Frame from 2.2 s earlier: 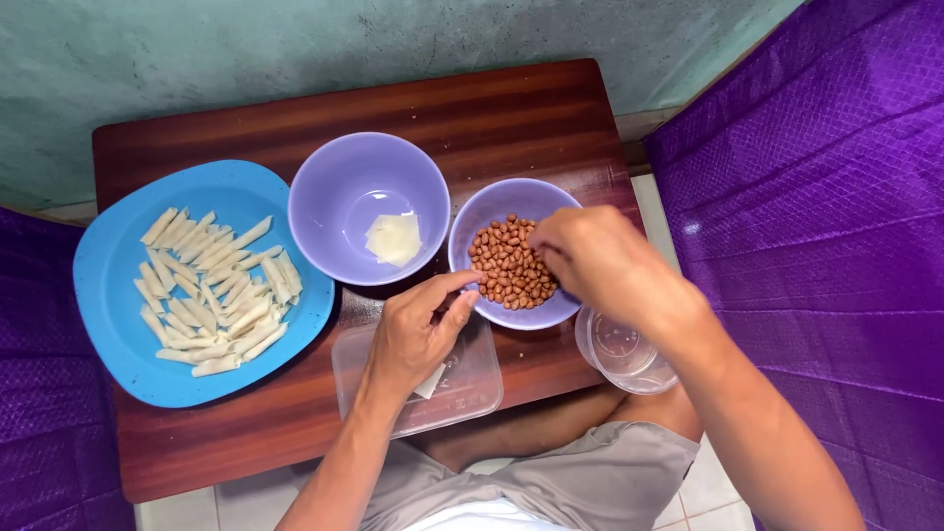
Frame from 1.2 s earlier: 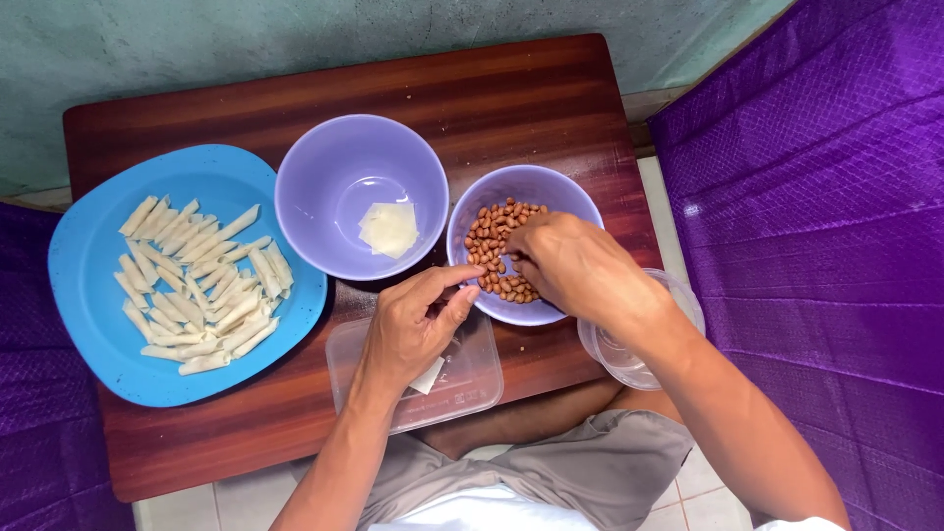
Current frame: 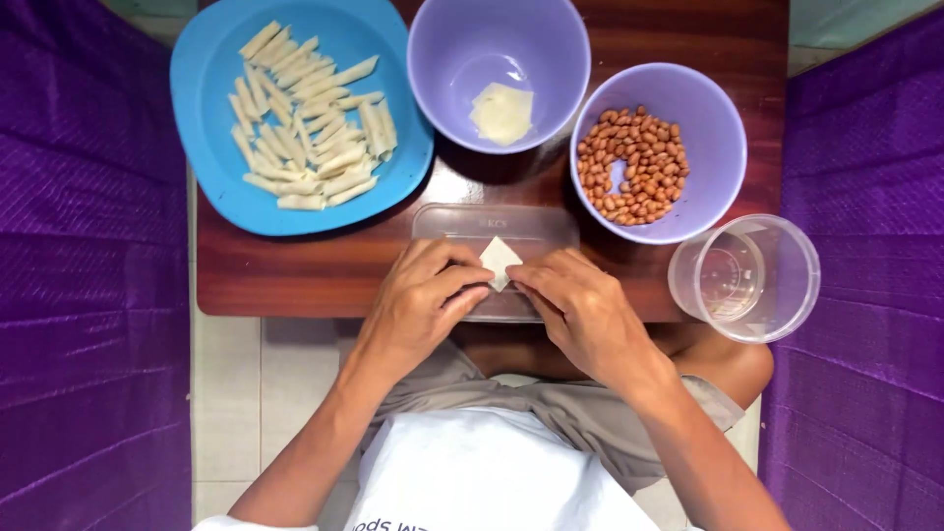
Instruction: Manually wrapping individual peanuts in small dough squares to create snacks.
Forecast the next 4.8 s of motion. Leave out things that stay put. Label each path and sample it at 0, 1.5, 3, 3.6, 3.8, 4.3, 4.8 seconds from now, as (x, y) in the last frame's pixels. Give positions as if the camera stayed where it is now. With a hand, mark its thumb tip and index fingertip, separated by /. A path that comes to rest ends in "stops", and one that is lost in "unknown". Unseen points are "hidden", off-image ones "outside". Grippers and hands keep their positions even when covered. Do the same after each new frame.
small white dough square: (500, 261) (489, 262) (483, 259) stops
left hand: (489, 288)/(491, 279) (486, 287)/(484, 281) (479, 282)/(479, 275) (481, 279)/(481, 272) stops
right hand: (526, 283)/(512, 283) (498, 286)/(493, 286) (492, 276)/(487, 274) (491, 273)/(490, 273) (490, 268)/(492, 268) (491, 264)/(493, 268) (491, 267)/(499, 274)

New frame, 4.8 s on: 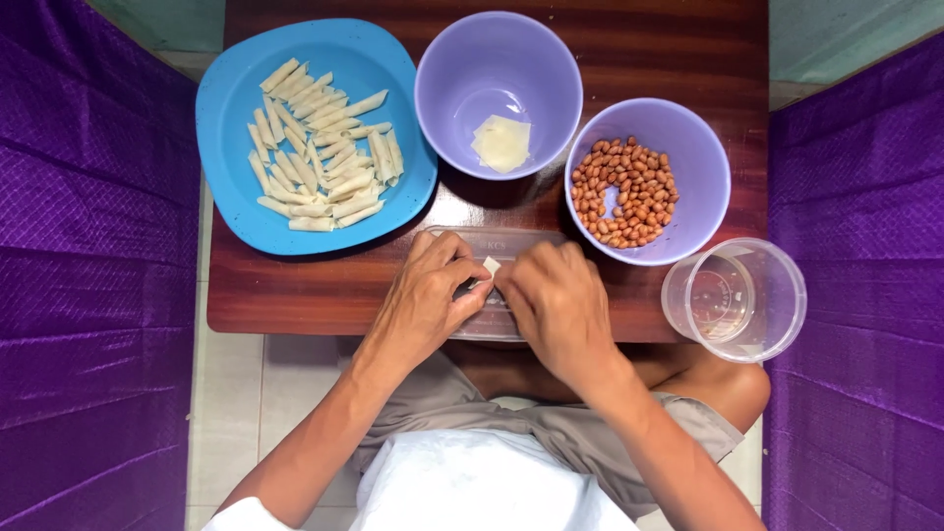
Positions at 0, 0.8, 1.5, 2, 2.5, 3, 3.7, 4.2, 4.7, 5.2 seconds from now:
small white dough square: (491, 268) (487, 266) (524, 296) (516, 301) (514, 304) (519, 298) (613, 325) (710, 328) stops
left hand: (488, 288)/(484, 282) (486, 282)/(484, 278) (512, 312)/(516, 285) (515, 312)/(517, 296) (526, 321)/(518, 310) (527, 305)/(534, 293) (612, 338)/(617, 336) (711, 334)/(709, 342) stops
right hand: (501, 280)/(509, 286) (494, 278)/(496, 279) (530, 294)/(517, 312) (538, 295)/(514, 308) (527, 310)/(519, 300) (531, 306)/(519, 296) (672, 363)/(674, 349) (780, 325)/(738, 326) (817, 391)/(740, 333) (804, 394)/(736, 330)

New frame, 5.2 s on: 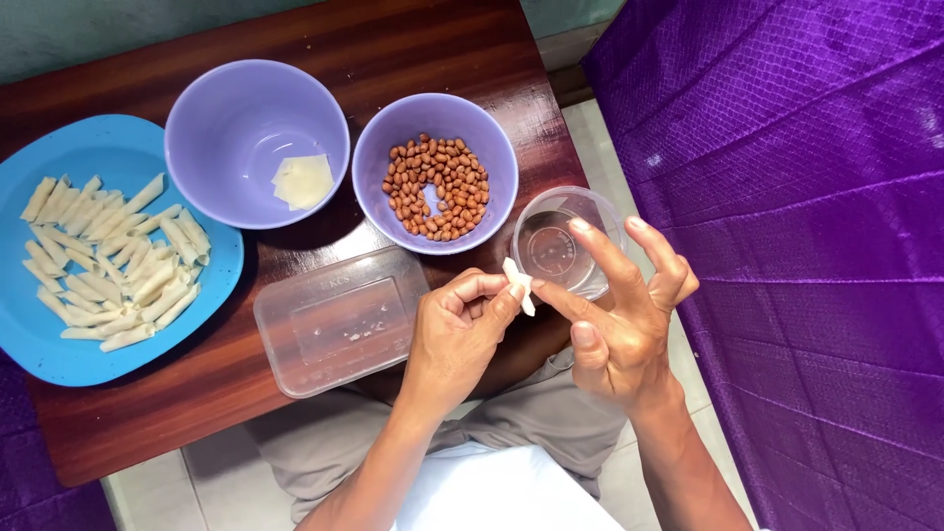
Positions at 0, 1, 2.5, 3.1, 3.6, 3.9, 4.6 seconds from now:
small white dough square: (519, 286) (512, 292) (505, 295) (497, 297) (498, 296) (495, 297) (492, 300)
left hand: (518, 296)/(524, 298) (518, 299)/(520, 290) (516, 304)/(508, 297) (508, 309)/(502, 305) (503, 315)/(497, 314) (499, 316)/(494, 314) (486, 321)/(482, 319)
right hand: (575, 317)/(528, 280) (522, 295)/(528, 293) (537, 321)/(516, 283) (513, 337)/(496, 303) (516, 335)/(500, 309) (512, 336)/(496, 309) (510, 330)/(506, 304)

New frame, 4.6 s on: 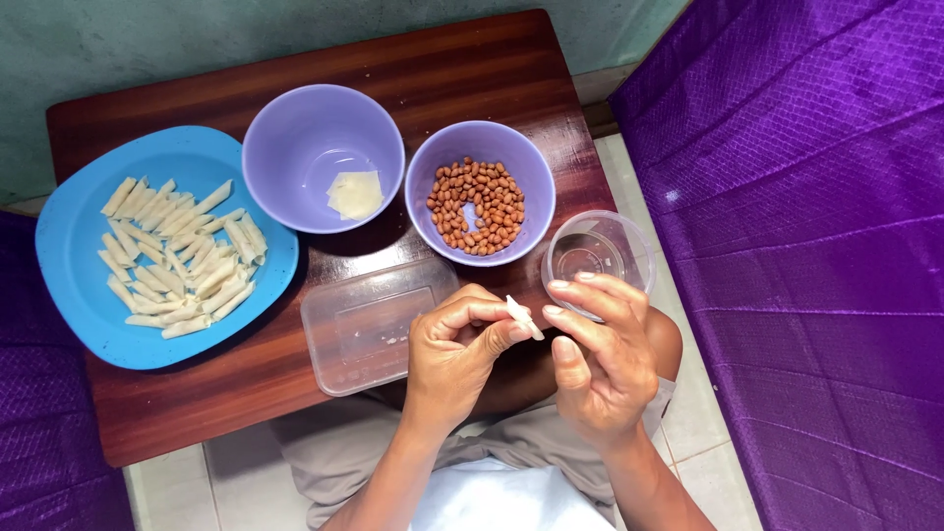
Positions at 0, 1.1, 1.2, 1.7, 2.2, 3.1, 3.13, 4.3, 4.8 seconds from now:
small white dough square: (522, 316) (231, 276) (231, 274) (223, 267) stops
small white dough square: hidden hidden hidden hidden (311, 207) (311, 184) (309, 180) (374, 327) (370, 307)
left hand: (525, 330)/(520, 329) (209, 343)/(186, 327) (208, 340)/(187, 323) (225, 311)/(214, 295) (300, 222)/(308, 205) (292, 191)/(308, 177) (290, 189)/(306, 175) (359, 313)/(361, 315) (365, 336)/(362, 323)
right hand: (548, 340)/(545, 315) (201, 291)/(215, 289) (199, 283)/(218, 287) (295, 277)/(272, 269) (326, 287)/(306, 267) (336, 282)/(314, 272) (335, 281)/(314, 271) (395, 322)/(400, 283) (389, 330)/(392, 291)

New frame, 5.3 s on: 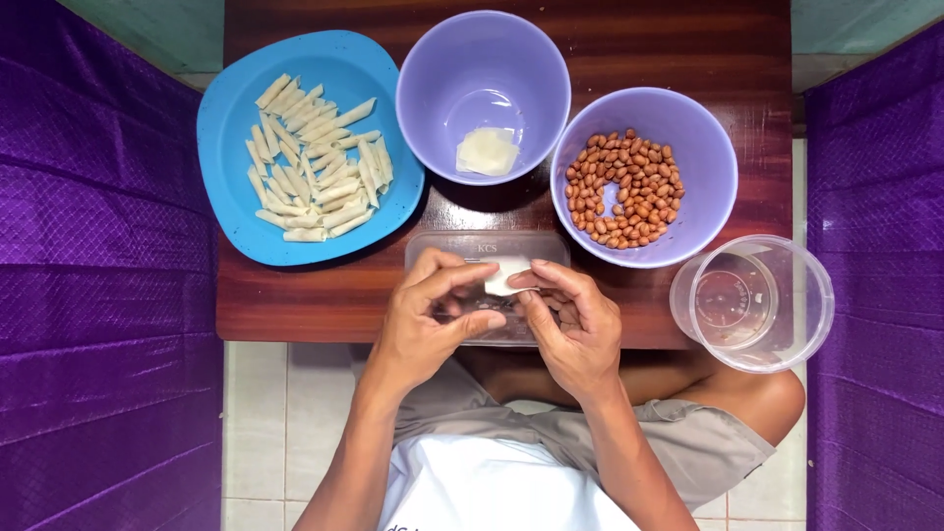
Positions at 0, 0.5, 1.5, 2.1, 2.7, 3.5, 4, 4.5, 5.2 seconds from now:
small white dough square: (507, 276) (498, 295) (471, 328) (476, 295) (513, 300) (498, 311) (506, 300) (504, 287) (491, 286)
left hand: (506, 319)/(493, 266) (492, 284)/(483, 286) (475, 309)/(478, 298) (465, 292)/(465, 280) (495, 296)/(491, 289) (508, 322)/(508, 298) (481, 293)/(484, 286) (476, 286)/(474, 264) (474, 284)/(476, 276)
right hand: (523, 295)/(533, 261) (514, 297)/(529, 259) (492, 321)/(511, 269) (520, 295)/(537, 240) (507, 321)/(534, 267) (514, 326)/(544, 273) (511, 325)/(541, 271) (519, 298)/(521, 264) (494, 300)/(490, 275)

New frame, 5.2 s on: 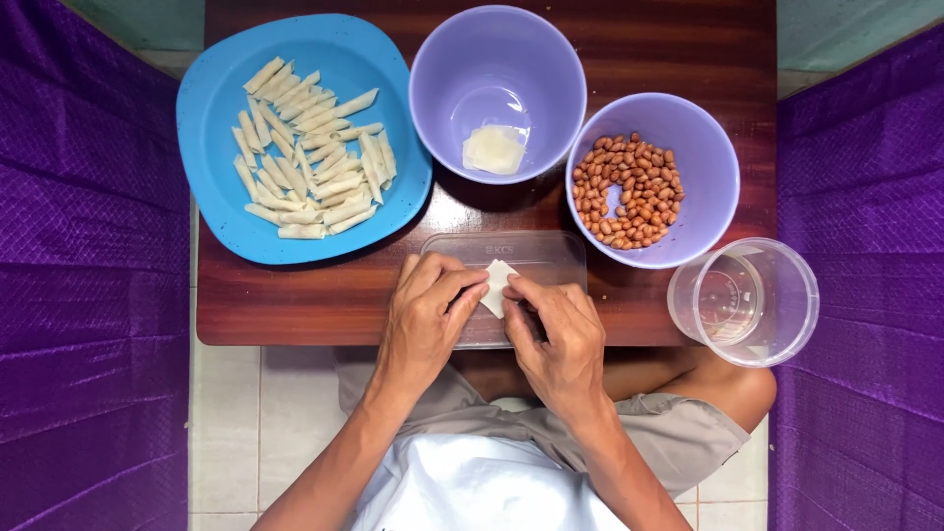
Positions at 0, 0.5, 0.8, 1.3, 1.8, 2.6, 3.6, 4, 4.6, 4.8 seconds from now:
small white dough square: (499, 286) (518, 290) stops
left hand: (486, 285)/(488, 276) (590, 254)/(593, 193) (601, 233)/(592, 218) (604, 234)/(613, 221) (606, 233)/(615, 219) (609, 238)/(617, 224) (597, 246)/(606, 224) (609, 235)/(616, 224) (599, 238)/(610, 168) (600, 235)/(612, 164)
right hand: (506, 300)/(505, 276) (625, 226)/(629, 156) (615, 205)/(607, 183) (732, 169)/(714, 158) (642, 213)/(639, 193) (660, 175)/(645, 168) (703, 142)/(686, 138) (667, 176)/(646, 176) (673, 151)/(668, 170) (697, 153)/(694, 173)

